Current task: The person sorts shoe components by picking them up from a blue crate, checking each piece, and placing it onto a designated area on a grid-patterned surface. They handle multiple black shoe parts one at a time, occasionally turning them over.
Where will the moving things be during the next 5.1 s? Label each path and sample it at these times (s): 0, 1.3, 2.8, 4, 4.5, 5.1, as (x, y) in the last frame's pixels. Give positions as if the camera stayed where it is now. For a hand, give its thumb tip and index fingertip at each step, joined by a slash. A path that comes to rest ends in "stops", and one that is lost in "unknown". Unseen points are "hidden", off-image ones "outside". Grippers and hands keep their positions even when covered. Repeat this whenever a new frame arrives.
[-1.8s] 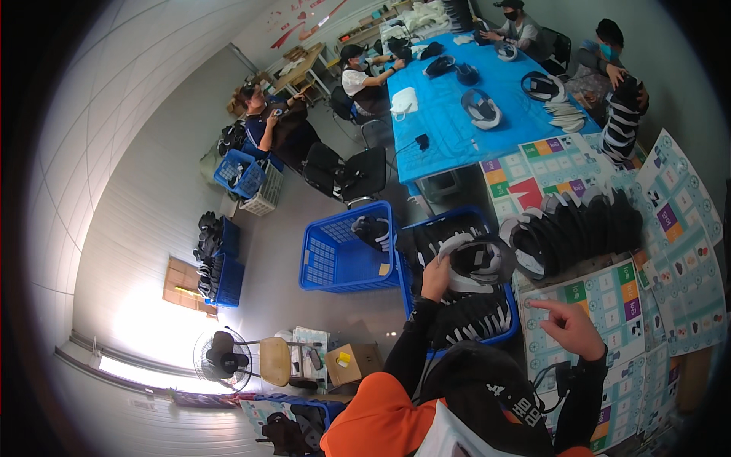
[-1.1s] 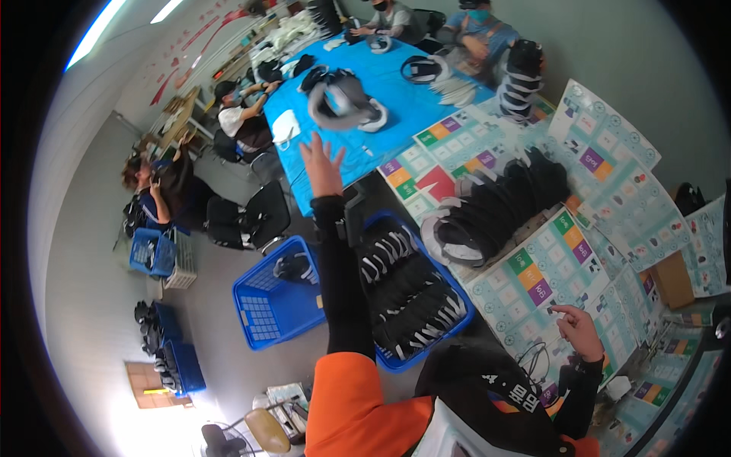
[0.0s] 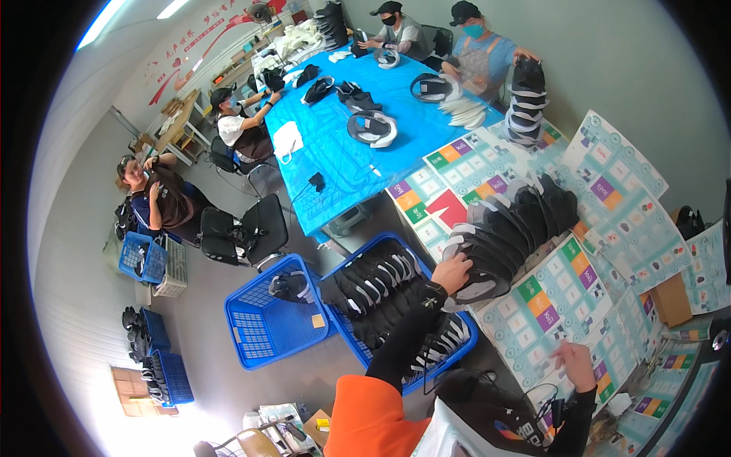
black shoe upper with grey lining: (475, 270) (560, 378) (570, 349) (575, 355) (612, 372) (605, 366)
spray gun with air hose: hidden (596, 395) hidden (606, 391) (582, 383) (580, 382)
left hand: (466, 274)/(467, 267) (549, 365)/(552, 358) (532, 354)/(532, 323) (517, 323)/(509, 313) (565, 331)/(556, 322) (578, 347)/(585, 333)
right hand: (564, 345)/(555, 355) (576, 364)/(583, 351) (595, 342)/(599, 332) (604, 388)/(606, 385) (567, 400)/(585, 394) (566, 389)/(580, 383)

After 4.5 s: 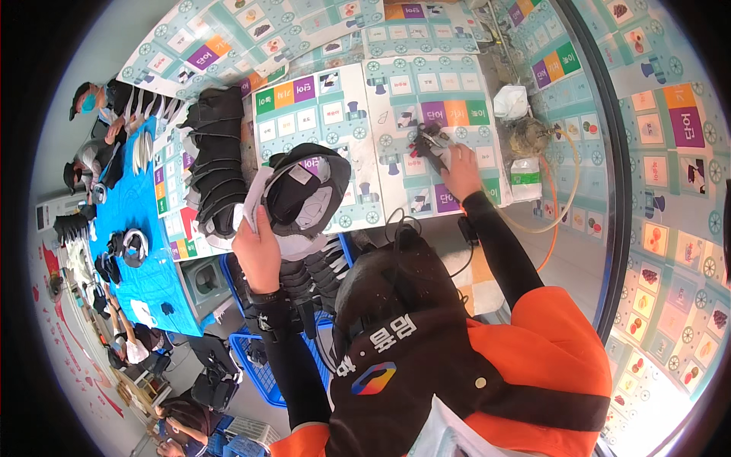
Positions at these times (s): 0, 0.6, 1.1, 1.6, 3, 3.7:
black shoe upper with grey lining: (299, 197) (345, 158) (357, 153) (355, 156) (361, 150) (274, 218)
spray gun with air hose: (431, 146) (428, 146) (395, 167) (386, 174) (395, 169) (453, 140)
left hand: (261, 208)/(257, 207) (334, 161)/(325, 144) (347, 151)/(342, 137) (344, 154)/(340, 136) (356, 144)/(353, 135) (243, 252)/(247, 249)
right hand: (446, 170)/(453, 146) (428, 165)/(435, 144) (397, 181)/(395, 178) (395, 180)/(395, 180) (404, 182)/(404, 180) (455, 154)/(458, 137)

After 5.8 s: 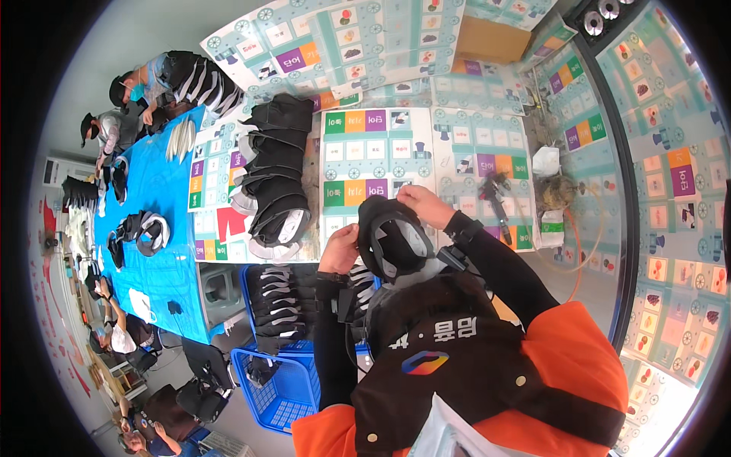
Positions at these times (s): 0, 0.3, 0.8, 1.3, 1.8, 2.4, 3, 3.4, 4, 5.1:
black shoe upper with grey lining: (395, 240) (392, 225) (386, 203) (400, 199) (403, 201) (402, 202) (404, 201) (406, 199) (406, 196) (133, 219)
spray gun with air hose: (492, 190) (492, 190) (499, 183) (499, 189) (447, 220) (443, 217) (439, 221) (444, 213) (448, 210) (483, 188)
left hand: (355, 227)/(365, 229) (353, 224)/(347, 198) (384, 204)/(378, 191) (408, 208)/(404, 193) (410, 196)/(407, 188) (405, 202)/(403, 191) (406, 197)/(404, 188) (415, 192)/(410, 186) (413, 194)/(408, 187) (173, 291)/(166, 291)
right hand: (396, 204)/(395, 201) (410, 193)/(392, 180) (471, 203)/(476, 186) (496, 199)/(501, 192) (449, 230)/(445, 227) (448, 225)/(443, 224) (445, 231)/(438, 224) (451, 225)/(448, 221) (457, 222)/(454, 219) (492, 195)/(492, 178)

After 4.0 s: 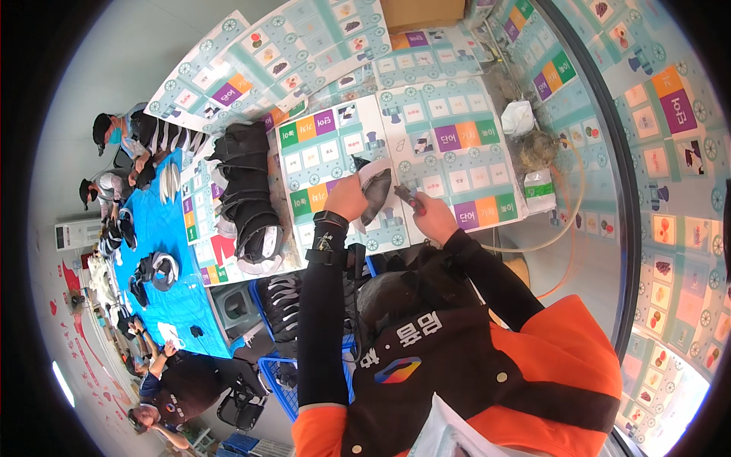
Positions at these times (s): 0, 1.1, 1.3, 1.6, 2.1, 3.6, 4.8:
black shoe upper with grey lining: (373, 189) (133, 271) (107, 264) (126, 228) stops
black shoe upper with grey lining: (259, 247) (259, 247) (259, 247) (264, 244) (267, 253) (323, 258) (303, 244)
spray gun with air hose: (408, 198) (458, 161) stops
left hand: (363, 190)/(358, 183) (179, 317)/(176, 317) (230, 271)/(216, 273) (262, 237)/(253, 231) (241, 262)/(239, 256) (298, 253)/(300, 251) (275, 263)/(277, 255)
right hand: (418, 208)/(417, 205) (465, 168)/(462, 150) (457, 168)/(455, 160) (435, 176)/(431, 170) (341, 217)/(335, 217) (323, 227)/(317, 222) (283, 243)/(258, 187)

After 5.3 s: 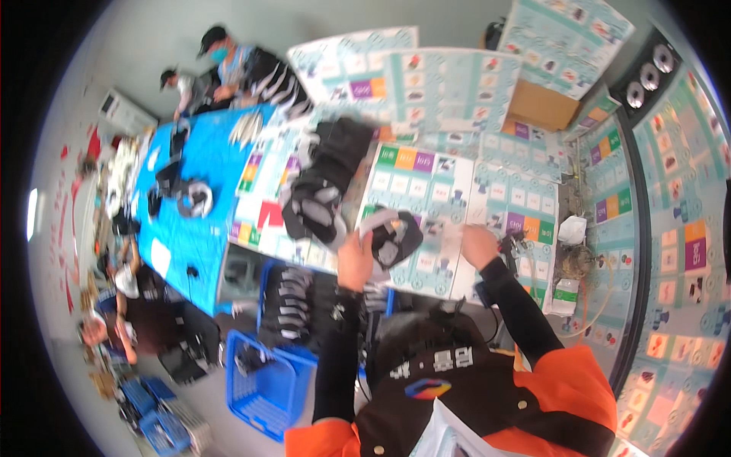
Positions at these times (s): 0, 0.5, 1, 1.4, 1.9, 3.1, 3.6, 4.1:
black shoe upper with grey lining: (391, 238) (452, 219) (453, 227) (449, 227) (447, 227) (448, 221) (382, 256) (119, 191)
spray gun with air hose: (513, 244) (515, 240) (461, 248) (454, 250) (451, 251) (452, 258) (512, 237) hidden
left hand: (368, 233)/(364, 230) (445, 215)/(439, 211) (442, 216)/(445, 210) (435, 218)/(438, 210) (435, 220)/(433, 213) (440, 216)/(441, 207) (350, 259)/(350, 258) (233, 223)/(218, 222)
right hand: (462, 237)/(464, 232) (509, 254)/(520, 243) (459, 260)/(460, 260) (456, 260)/(456, 260) (452, 264)/(450, 259) (457, 269)/(456, 263) (510, 246)/(521, 232) (501, 233)/(499, 222)

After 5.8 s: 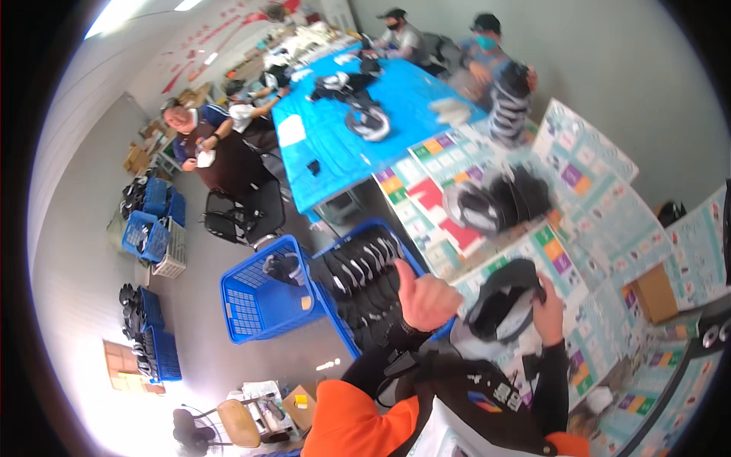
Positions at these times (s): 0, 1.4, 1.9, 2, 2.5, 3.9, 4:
black shoe upper with grey lining: (503, 306) (499, 310) (493, 308) (496, 306) (498, 315) (519, 321) (519, 322)
left hand: (400, 264)/(414, 313) (502, 280)/(500, 286) (495, 269)/(499, 276) (499, 268)/(503, 274) (515, 276)/(520, 277) (546, 326)/(560, 316) (546, 327)/(561, 318)
right hand: (537, 296)/(540, 273) (542, 289)/(541, 292) (557, 296)/(536, 280) (581, 336)/(509, 362) (520, 305)/(518, 284) (552, 380)/(564, 377) (551, 377)/(561, 376)

